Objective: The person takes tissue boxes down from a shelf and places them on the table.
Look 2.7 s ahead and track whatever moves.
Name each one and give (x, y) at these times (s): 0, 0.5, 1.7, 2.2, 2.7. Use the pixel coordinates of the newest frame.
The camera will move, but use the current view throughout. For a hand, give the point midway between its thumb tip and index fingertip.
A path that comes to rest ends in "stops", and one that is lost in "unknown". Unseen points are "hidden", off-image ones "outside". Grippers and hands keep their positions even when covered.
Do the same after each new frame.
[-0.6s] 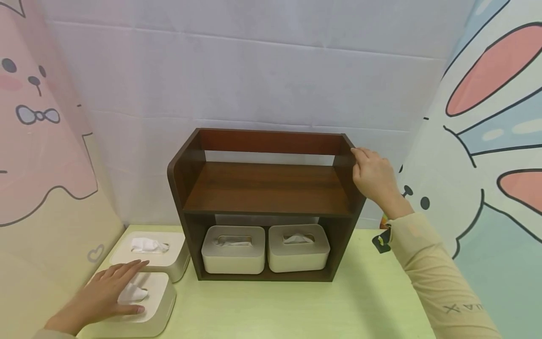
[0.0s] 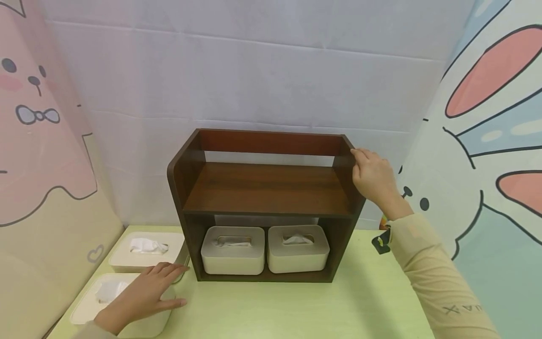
left hand: (186, 285) (216, 284) (236, 246) (234, 246) unknown

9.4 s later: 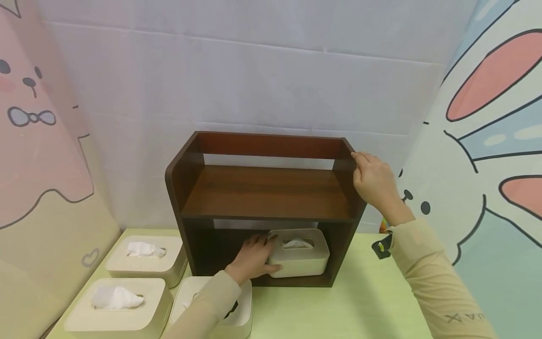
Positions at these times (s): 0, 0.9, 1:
left hand: (278, 252) (290, 249) (290, 249)

